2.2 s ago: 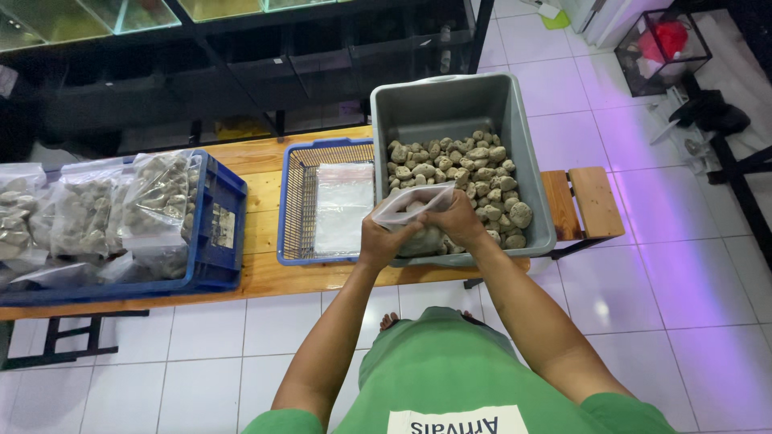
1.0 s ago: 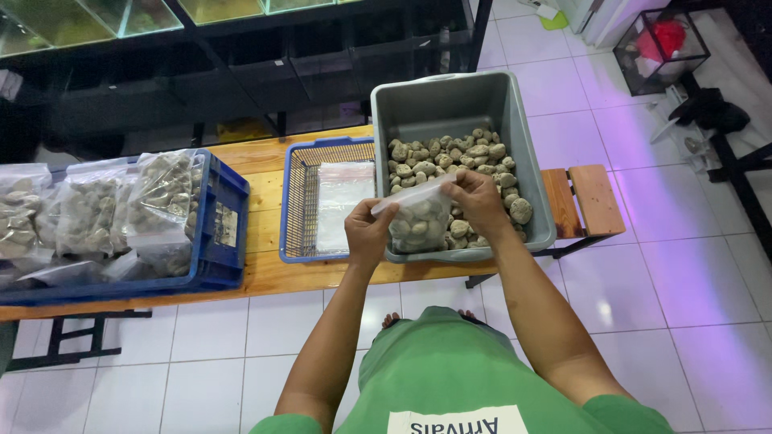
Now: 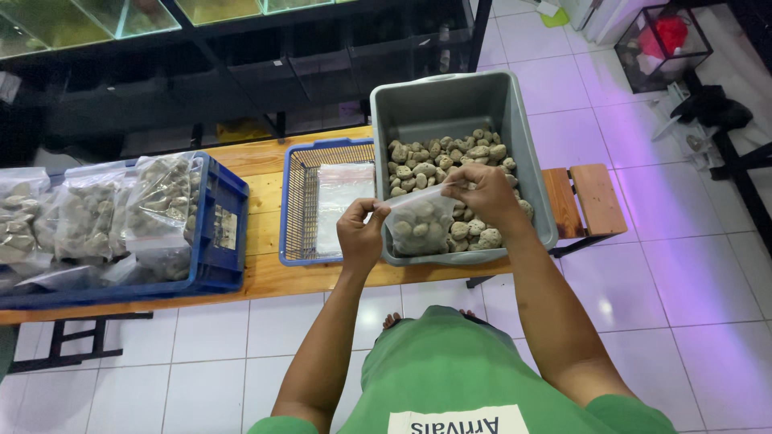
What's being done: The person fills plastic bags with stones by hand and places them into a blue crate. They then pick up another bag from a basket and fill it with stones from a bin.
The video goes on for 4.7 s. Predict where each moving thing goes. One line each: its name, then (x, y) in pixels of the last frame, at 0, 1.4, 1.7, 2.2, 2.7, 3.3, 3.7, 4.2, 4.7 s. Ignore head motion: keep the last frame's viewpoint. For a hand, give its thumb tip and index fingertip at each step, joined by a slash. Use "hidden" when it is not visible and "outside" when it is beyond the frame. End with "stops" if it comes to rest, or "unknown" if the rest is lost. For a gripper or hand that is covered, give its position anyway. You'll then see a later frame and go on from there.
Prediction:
clear zip bag full of stones: (419, 222) (421, 222) (424, 222) (424, 224) (426, 225) (424, 226) (421, 224) (418, 196) (391, 202)
left hand: (389, 212)/(386, 215) (399, 211)/(390, 212) (405, 213)/(398, 210) (412, 213)/(406, 211) (415, 212)/(410, 208) (407, 217)/(406, 212) (403, 220)/(403, 216) (405, 173)/(398, 173) (387, 197)/(391, 190)
right hand: (440, 199)/(443, 193) (430, 205)/(440, 200) (432, 204)/(440, 198) (430, 202)/(438, 200) (425, 204)/(432, 201) (437, 209)/(449, 198) (438, 199)/(450, 196) (423, 253)/(420, 199) (386, 241)/(400, 203)

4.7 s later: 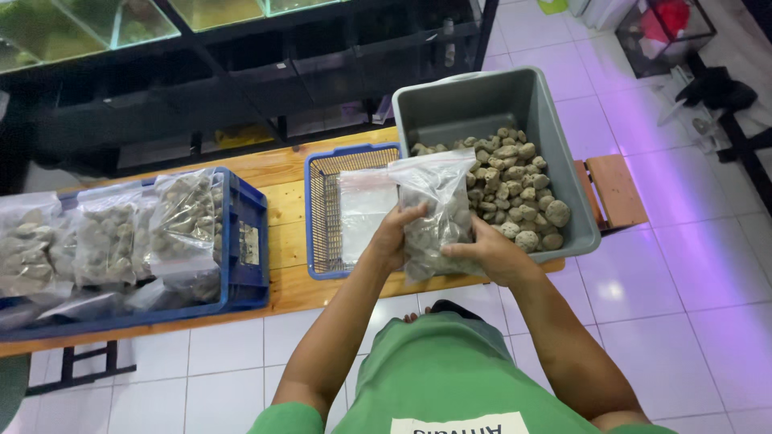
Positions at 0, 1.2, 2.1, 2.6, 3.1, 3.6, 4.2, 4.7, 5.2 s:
clear zip bag full of stones: (435, 215) (280, 230) (157, 236) (114, 243) (129, 224) (159, 230) (149, 229) (138, 236) (130, 232)
left hand: (432, 210)/(433, 201) (253, 241)/(254, 225) (102, 232)/(105, 226) (7, 259)/(44, 240) (109, 265)/(115, 254) (137, 275)/(136, 270) (125, 285)/(125, 295) (88, 293)/(82, 307) (98, 236)/(113, 206)
right hand: (438, 258)/(443, 215) (282, 280)/(285, 254) (161, 277)/(163, 255) (90, 258)/(127, 235) (73, 206)/(58, 176) (120, 210)/(117, 182) (88, 225)/(92, 188) (83, 226)/(93, 186) (91, 215)/(107, 185)

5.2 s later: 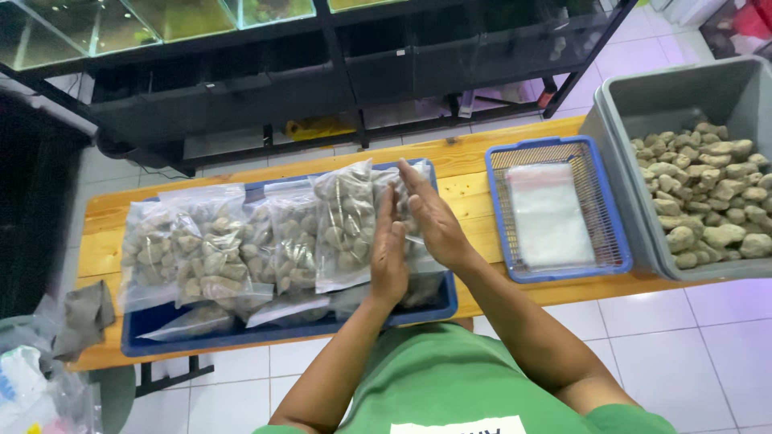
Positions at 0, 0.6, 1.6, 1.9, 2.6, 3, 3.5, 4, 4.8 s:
clear zip bag: (549, 216) (549, 216) (549, 216) (546, 206) (582, 221) (606, 232) (631, 241) (626, 234) (679, 249)
left hand: (399, 228)/(391, 195) (503, 226)/(494, 195) (580, 239)/(583, 228) (556, 249)/(555, 240) (573, 218)/(578, 193) (530, 234)/(513, 223) (649, 255)/(625, 246) (615, 241)/(609, 248) (693, 293)/(714, 227)
right hand: (413, 204)/(401, 171) (547, 277)/(518, 232) (640, 206)/(605, 197) (643, 211)/(611, 202) (617, 228)/(597, 229) (654, 225)/(649, 228) (621, 234)/(621, 239) (646, 227)/(645, 227) (682, 275)/(687, 237)

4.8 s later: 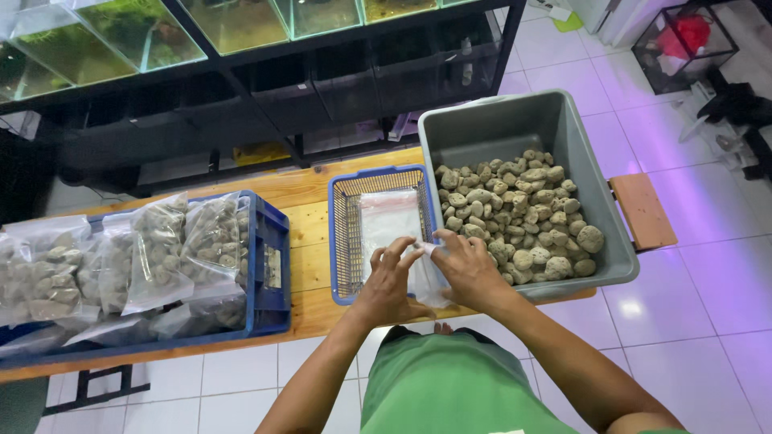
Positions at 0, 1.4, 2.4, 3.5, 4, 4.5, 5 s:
clear zip bag: (428, 276) (585, 235) (563, 236) (532, 240) (551, 241) (540, 243) (551, 237)
left hand: (433, 317)/(424, 257) (550, 269)/(505, 211) (543, 270)/(482, 206) (522, 274)/(483, 214) (533, 274)/(497, 214) (521, 283)/(485, 217) (532, 280)/(492, 210)
right hand: (446, 299)/(438, 264) (590, 234)/(584, 224) (542, 240)/(535, 238) (531, 263)/(529, 242) (536, 223)/(533, 200) (505, 262)/(506, 247) (546, 239)/(547, 213)

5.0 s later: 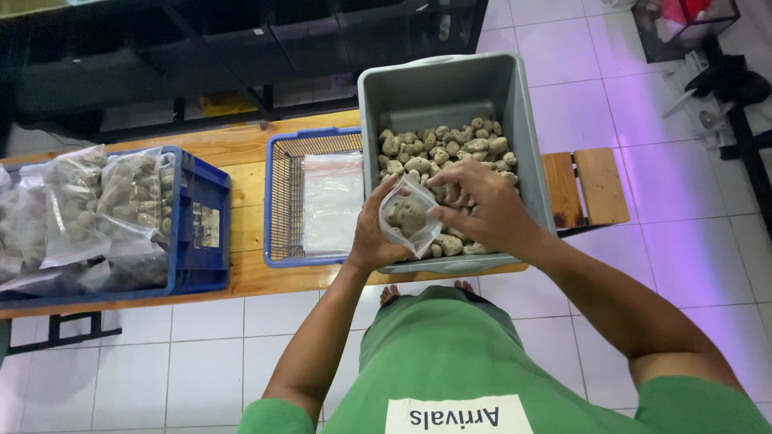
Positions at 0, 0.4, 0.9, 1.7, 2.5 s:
clear zip bag: (410, 217) (413, 215) (445, 205) (453, 212) (451, 213)
left hand: (430, 255)/(397, 182) (434, 248)/(396, 174) (467, 236)/(434, 173) (473, 239)/(436, 177) (464, 241)/(439, 177)
right hand: (431, 217)/(434, 190) (466, 237)/(467, 224) (480, 199)/(493, 177) (488, 221)/(490, 214) (490, 190)/(491, 179)

